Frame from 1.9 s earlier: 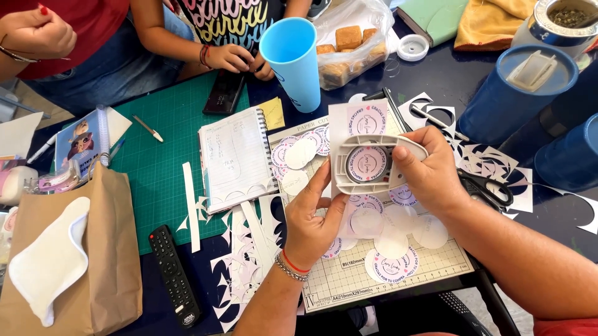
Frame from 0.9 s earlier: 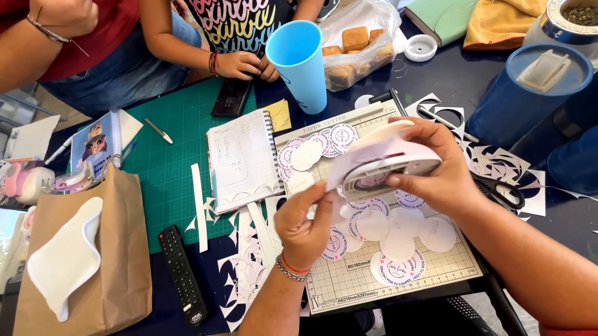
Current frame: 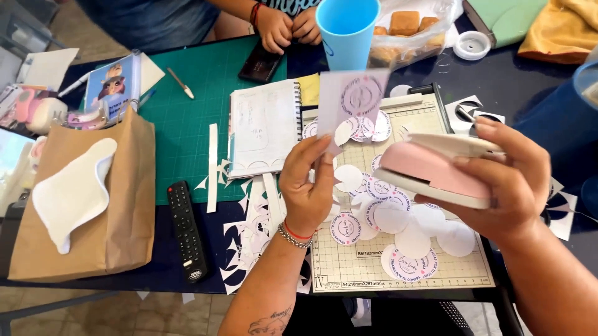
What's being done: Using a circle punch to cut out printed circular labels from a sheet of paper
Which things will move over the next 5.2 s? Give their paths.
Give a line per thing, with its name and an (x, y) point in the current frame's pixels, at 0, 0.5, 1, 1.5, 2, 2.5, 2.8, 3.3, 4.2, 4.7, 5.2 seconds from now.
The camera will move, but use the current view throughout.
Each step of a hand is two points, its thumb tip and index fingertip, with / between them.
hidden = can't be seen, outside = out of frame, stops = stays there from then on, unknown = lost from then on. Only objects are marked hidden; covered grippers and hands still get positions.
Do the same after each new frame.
pink and white circle punch: (437, 171) (439, 161) (470, 141) (474, 139) (451, 151) (441, 152) (431, 158) (448, 162) (419, 152) (428, 149) (430, 160)
printed label paper strip: (348, 105) (330, 112) (357, 129) (374, 138) (377, 150) (373, 163) (361, 173) (338, 139) (334, 141) (348, 212) (371, 202)
round printed label: hidden hidden (454, 149) (459, 142) (437, 155) (424, 163) (415, 172) hidden hidden (417, 164) (405, 177)
left hand: (327, 157)/(328, 142) (322, 157)/(299, 133) (334, 161)/(328, 138) (349, 168)/(347, 146) (360, 169)/(360, 148) (362, 171)/(369, 155) (370, 179)/(373, 159) (323, 153)/(321, 145) (319, 157)/(313, 142) (353, 196)/(359, 196) (363, 198)/(380, 188)
right hand: (416, 192)/(468, 163) (434, 190)/(464, 142) (499, 151)/(501, 120) (510, 138)/(495, 112) (485, 143)/(467, 124) (463, 152)/(465, 128) (449, 158)/(453, 133) (432, 189)/(475, 150) (410, 168)/(436, 139) (425, 172)/(455, 133) (420, 189)/(456, 148)

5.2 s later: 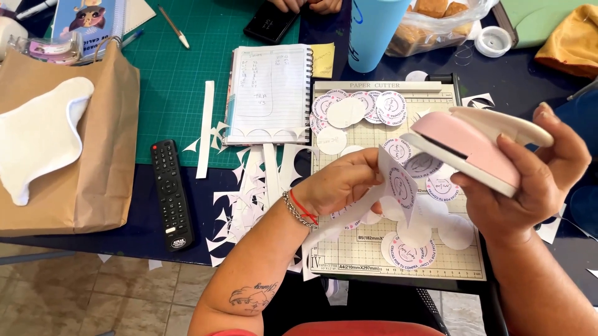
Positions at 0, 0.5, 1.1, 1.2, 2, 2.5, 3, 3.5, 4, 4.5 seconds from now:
pink and white circle punch: (470, 149) (488, 136) (477, 144) (473, 145) (451, 152) (449, 154) stops
printed label paper strip: (388, 187) (384, 150) (380, 139) (383, 141) (391, 177) (394, 188) (393, 187) (394, 190) stops
round printed label: (422, 165) (404, 197) stops
left hand: (379, 182)/(400, 173) (373, 150)/(377, 142) (370, 141)/(378, 127) (372, 143)/(380, 130) (395, 169)/(388, 147) (394, 172)/(400, 149) stops
right hand: (453, 178)/(502, 140) (526, 137)/(521, 120) (538, 133)/(503, 125) (533, 132)/(503, 127) (499, 139)/(480, 132) (498, 140)/(485, 130) (494, 143)/(478, 120) stops

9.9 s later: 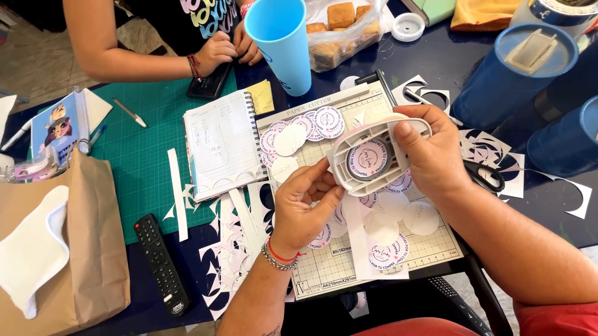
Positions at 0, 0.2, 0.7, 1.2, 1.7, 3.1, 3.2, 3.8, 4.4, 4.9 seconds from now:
pink and white circle punch: (377, 155) (375, 154) (376, 152) (392, 132) (402, 142) (414, 124) (401, 140) (395, 158) (435, 106) (487, 104)
printed label paper strip: (350, 203) (354, 206) (349, 202) (328, 178) (273, 172) hidden hidden hidden hidden hidden
round printed label: (367, 159) (367, 157) (366, 159) (377, 148) hidden hidden hidden hidden (372, 221) (321, 243)
left hand: (343, 190)/(330, 157) (344, 191)/(328, 155) (338, 186)/(327, 155) (315, 174)/(313, 155) (264, 158)/(259, 145) (343, 155)/(336, 134) (344, 168)/(329, 145) (357, 165)/(381, 158) (364, 226)/(364, 216) (316, 248)/(317, 237)
right hand: (394, 125)/(393, 112) (388, 120)/(390, 112) (396, 126)/(396, 124) (409, 140)/(426, 114) (392, 177)/(430, 127) (432, 150)/(460, 112) (400, 177)/(437, 141) (393, 205)/(431, 168) (443, 123)/(483, 97) (470, 136)/(485, 98)

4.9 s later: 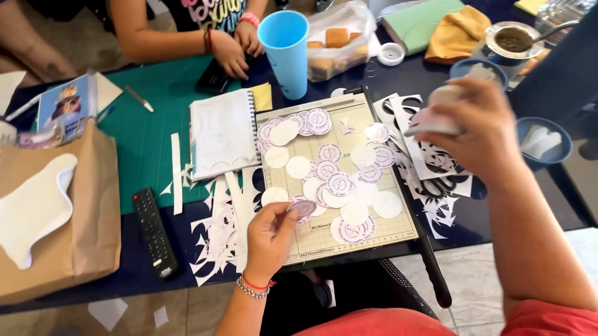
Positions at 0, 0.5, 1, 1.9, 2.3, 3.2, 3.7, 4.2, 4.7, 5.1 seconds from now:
pink and white circle punch: (437, 114) (435, 139) (447, 137) (452, 138) stops
black-handled scissors: (434, 184) (434, 184) (434, 184) (434, 184) (427, 179) (450, 173) (334, 144) (346, 148) (360, 149) (360, 146)
round printed label: (301, 210) (295, 212) (297, 213) (293, 218) (292, 219) (289, 205) (296, 136) (297, 138) (337, 159) (340, 175)
left hand: (296, 213)/(298, 206) (287, 219)/(288, 211) (288, 218)/(288, 211) (287, 225)/(286, 215) (286, 226)/(286, 216) (289, 211)/(289, 202) (301, 141)/(293, 127) (278, 146)/(292, 134) (321, 161)/(326, 153) (332, 179)/(337, 168)
right hand: (421, 135)/(432, 106) (432, 158)/(436, 151) (455, 162)/(454, 153) (433, 188)/(436, 182) (434, 182)/(443, 187) (453, 203)/(445, 172) (337, 168)/(321, 144) (344, 173)/(334, 151) (342, 174)/(345, 149) (342, 168)/(345, 142)

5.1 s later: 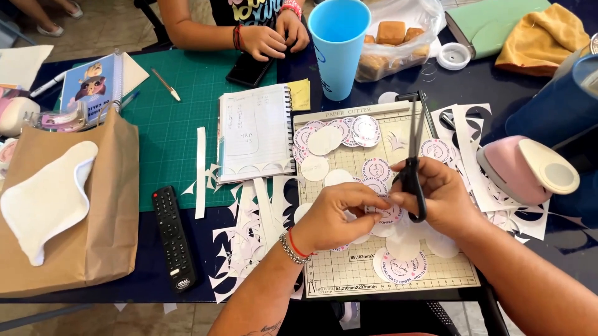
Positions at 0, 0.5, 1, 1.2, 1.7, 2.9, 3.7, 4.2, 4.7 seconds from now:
black-handled scissors: (411, 173) (382, 192) (381, 195) (381, 194) (381, 194) (376, 194) (375, 194) (380, 192) (373, 197)
round printed label: (387, 209) (347, 182) (347, 188) (347, 187) (347, 188) (344, 187) (339, 185) stops
left hand: (378, 214)/(386, 203) (353, 183)/(342, 158) (349, 185)/(341, 170) (349, 185)/(341, 171) (350, 186)/(341, 172) (348, 184)/(342, 170) (345, 184)/(340, 166) (341, 181)/(336, 166) (346, 182)/(335, 161)
right hand: (390, 200)/(395, 167) (381, 225)/(373, 196) (381, 229)/(374, 200) (380, 228)/(375, 199) (378, 226)/(374, 198) (374, 225)/(370, 197) (374, 225)/(370, 197) (373, 226)/(369, 194) (367, 232)/(364, 198)

